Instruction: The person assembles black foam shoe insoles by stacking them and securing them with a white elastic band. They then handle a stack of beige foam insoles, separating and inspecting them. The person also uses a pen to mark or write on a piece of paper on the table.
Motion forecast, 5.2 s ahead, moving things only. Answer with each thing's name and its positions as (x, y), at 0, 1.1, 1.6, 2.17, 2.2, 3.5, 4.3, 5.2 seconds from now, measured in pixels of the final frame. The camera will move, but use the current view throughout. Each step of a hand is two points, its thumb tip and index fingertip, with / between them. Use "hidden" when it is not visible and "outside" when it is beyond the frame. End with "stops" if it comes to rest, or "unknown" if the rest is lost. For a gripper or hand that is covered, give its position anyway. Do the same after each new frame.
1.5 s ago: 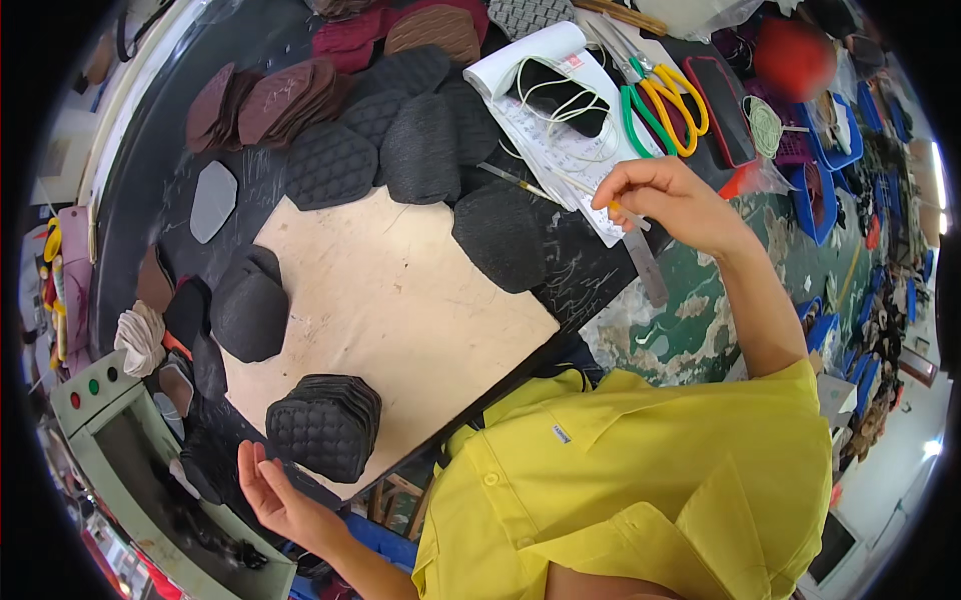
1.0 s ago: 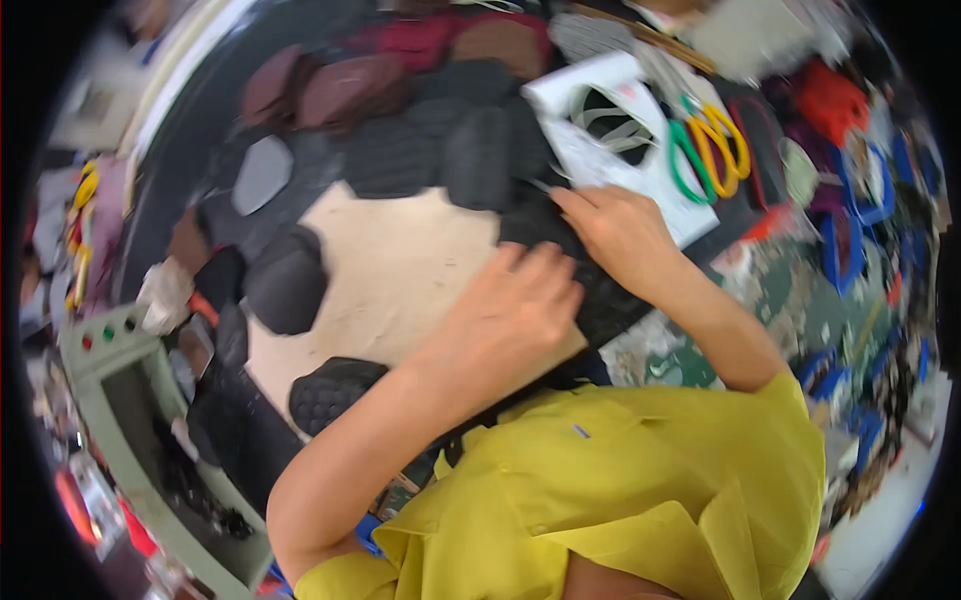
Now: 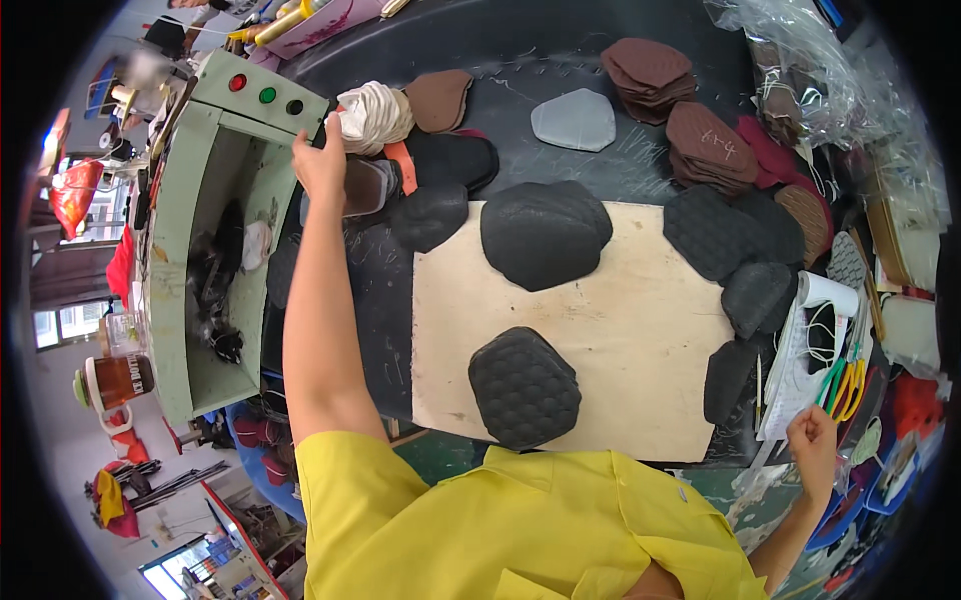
stack of beige insole pieces: (372, 117) (611, 211) (664, 250) stops
white marking pen: hidden (813, 432) (835, 365) (867, 391) (864, 392) (817, 465) (806, 468) (748, 385)
bunch of white elastic bands: (821, 336) (821, 336) (821, 336) (853, 356) (848, 354) hidden hidden hidden
dark textured insole piece: (730, 379) (730, 379) (730, 379) (730, 379) (730, 379) (730, 379) (730, 379) (719, 397)
left hand: (343, 125)/(314, 128) (535, 184)/(542, 161) (634, 205)/(650, 173) (756, 326)/(786, 324) (755, 324)/(786, 323) (755, 274)/(777, 284) (733, 327)/(764, 325) (729, 337)/(749, 339)
right hand: (792, 427)/(791, 428) (799, 420)/(793, 411) (817, 354)/(840, 342) (870, 364)/(877, 359) (869, 363)/(876, 359) (831, 430)/(839, 426) (802, 452)/(809, 442) (731, 395)/(740, 388)

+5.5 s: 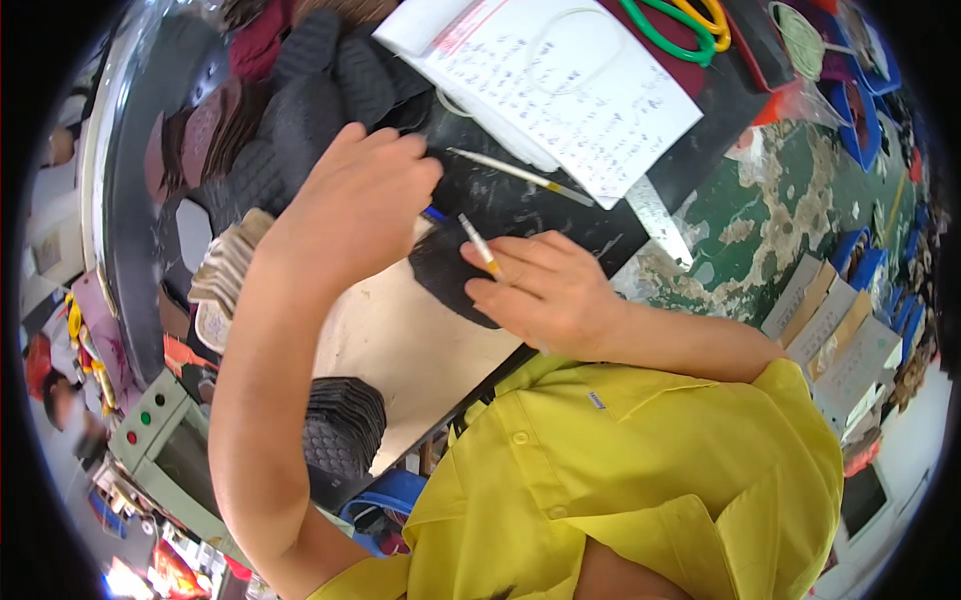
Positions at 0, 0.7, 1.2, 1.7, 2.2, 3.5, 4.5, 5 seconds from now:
stack of black quilted insole pieces: (344, 426) (344, 426) (344, 426) (344, 426) (344, 426) (344, 426) (364, 444) (327, 434)
white marking pen: (483, 250) (634, 252) (702, 265) (715, 126) (766, 148) hidden (356, 398) (426, 334)
blue pen: (432, 214) (607, 271) (711, 271) (721, 117) (771, 153) (456, 173) (452, 188) (452, 188)
left hand: (412, 198)/(410, 193) (498, 311)/(501, 308) (606, 319)/(604, 332) (637, 230)/(625, 223) (633, 240)/(625, 229) (475, 305)/(450, 288) (407, 443)/(285, 459) (358, 422)/(300, 458)
right hand: (499, 302)/(486, 288) (590, 307)/(572, 264) (717, 273)/(689, 270) (685, 118)/(673, 118) (751, 145)/(721, 139) (500, 177)/(443, 175) (415, 432)/(302, 395) (392, 369)/(370, 339)

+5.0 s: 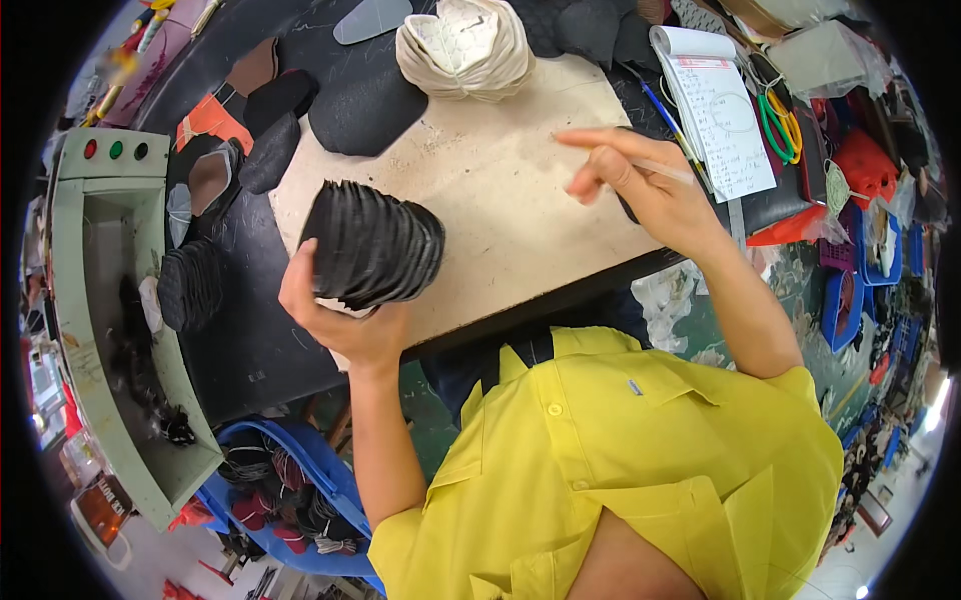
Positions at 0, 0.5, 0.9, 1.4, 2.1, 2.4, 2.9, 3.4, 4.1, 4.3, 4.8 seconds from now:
stack of black quilted insole pieces: (371, 246) (408, 256) (402, 260) (392, 262) (401, 264) (389, 264) (403, 258) (429, 267) (423, 269) (399, 253) (398, 259)
white marking pen: (646, 163) (587, 200) (510, 236) (502, 234) (520, 213) (519, 210) (378, 113) (278, 245) (274, 136) (429, 152) (512, 246)
left hand: (405, 266)/(318, 244) (480, 325)/(422, 273) (464, 312)/(401, 267) (414, 298)/(392, 256) (445, 305)/(384, 258) (400, 295)/(380, 251) (424, 296)/(439, 260) (455, 300)/(429, 268) (437, 300)/(419, 264) (436, 283)/(410, 250) (465, 303)/(383, 253)
right hand: (575, 183)/(557, 158) (522, 213)/(525, 218) (438, 279)/(461, 267) (431, 270)/(458, 259) (468, 235)/(492, 262) (474, 214)/(497, 241) (350, 138)/(366, 151) (288, 274)/(285, 279) (282, 130)/(269, 142) (438, 153)/(421, 163) (477, 259)/(475, 261)

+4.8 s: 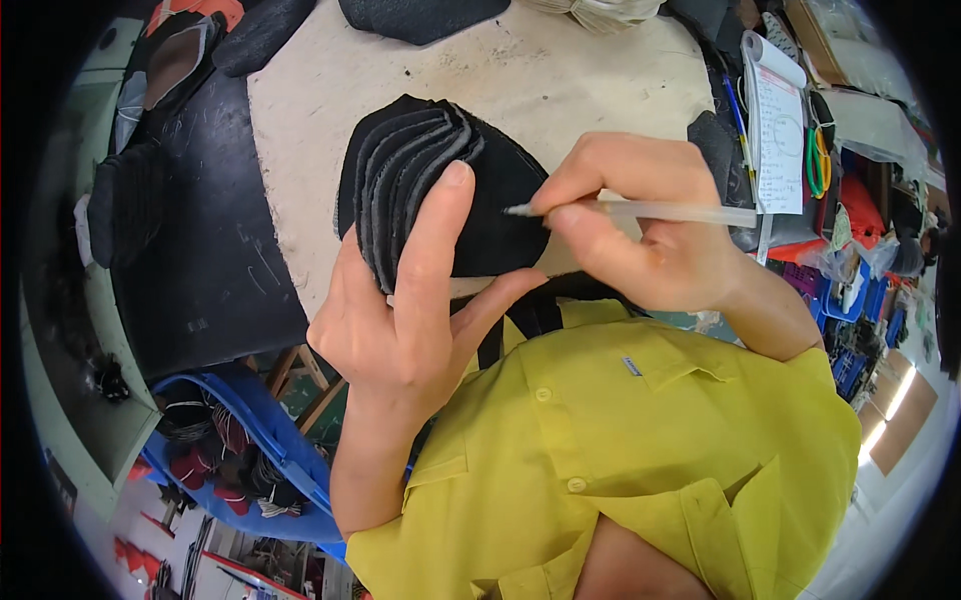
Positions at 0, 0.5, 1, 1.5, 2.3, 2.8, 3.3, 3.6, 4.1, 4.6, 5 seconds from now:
stack of black quilted insole pieces: (438, 187) (445, 190) (442, 192) (446, 192) (447, 190) (445, 195) (452, 190) (444, 177) (454, 179) (463, 183) (480, 199)
white marking pen: (631, 211) (635, 200) (622, 206) (620, 206) (643, 208) (672, 172) (711, 142) (595, 181) (580, 169) (611, 159) (681, 81)
left hand: (514, 263)/(442, 174) (447, 243)/(479, 187) (479, 257)/(506, 194) (479, 248)/(516, 205) (469, 238)/(512, 195) (479, 245)/(515, 204) (528, 271)/(485, 221) (523, 258)/(509, 231) (490, 261)/(515, 233) (488, 268)/(517, 232) (546, 294)/(511, 260)
right hand: (576, 214)/(569, 216) (574, 209)/(573, 210) (567, 213)/(562, 212) (566, 209)/(558, 213) (582, 217)/(575, 222) (618, 179)/(611, 190) (665, 148)/(638, 159) (515, 217)/(494, 213) (512, 186)/(498, 182) (531, 170)/(524, 170) (632, 60)/(591, 67)

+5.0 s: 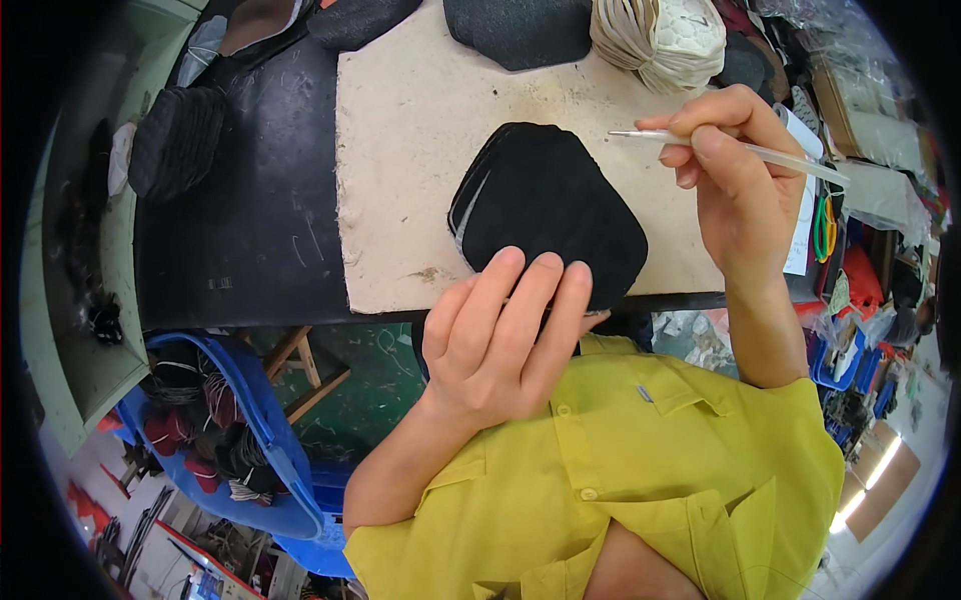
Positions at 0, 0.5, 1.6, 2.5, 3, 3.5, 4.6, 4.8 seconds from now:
stack of black quilted insole pieces: (548, 214) (548, 220) (554, 238) (558, 259) (557, 268) (555, 267) (567, 283) (566, 283)
white marking pen: (730, 147) (709, 142) (636, 152) (626, 148) (615, 163) (627, 150) (605, 172) (595, 169)
left hand: (586, 309)/(572, 269) (525, 271)/(462, 184) (522, 289)/(535, 249) (516, 335)/(559, 245) (521, 338)/(565, 267) (507, 335)/(563, 258) (527, 345)/(571, 287) (522, 348)/(567, 280)
right hand: (699, 125)/(667, 125) (690, 122)/(651, 118) (582, 167)/(574, 172) (579, 170)/(568, 178) (567, 180)/(559, 185) (575, 166)/(571, 170) (563, 196)/(551, 202) (558, 187)/(548, 191)

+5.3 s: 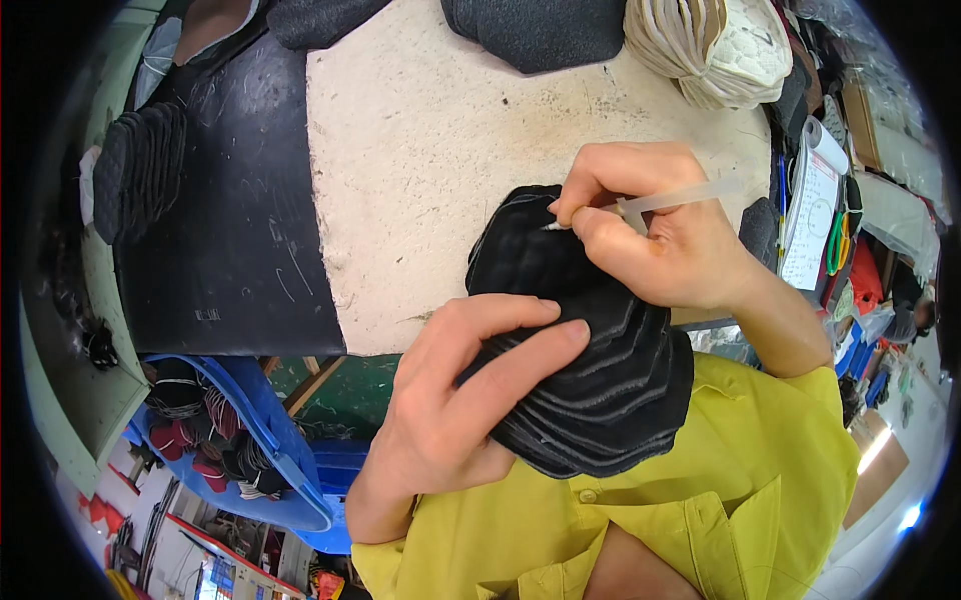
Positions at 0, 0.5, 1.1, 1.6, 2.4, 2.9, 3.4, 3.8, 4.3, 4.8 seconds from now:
stack of black quilted insole pieces: (578, 327) (579, 258) (395, 122) (383, 123) stops
white marking pen: (643, 204) (709, 265) (506, 187) (657, 323) (668, 353) (677, 313) (665, 278) (625, 291) (625, 297) (625, 304)
black insole piece with gray patterned layer: hidden hidden hidden (470, 253) (653, 251) (618, 253) (586, 262) (576, 252) (575, 256) (586, 255)
left hand: (533, 396)/(573, 325) (551, 323)/(522, 215) (378, 159)/(364, 111) (351, 363)/(374, 309) (623, 329)/(626, 314) (581, 322)/(586, 310) (557, 335)/(551, 331) (537, 289)/(509, 255) (531, 289)/(491, 256) (563, 309)/(530, 253)
right hand: (590, 222)/(582, 226) (645, 286)/(666, 186) (485, 211)/(461, 176) (605, 294)/(605, 299) (653, 345)/(668, 317) (622, 328)/(646, 287) (626, 256)/(627, 254) (613, 296)/(605, 278) (609, 302)/(593, 278) (596, 293)/(604, 275)

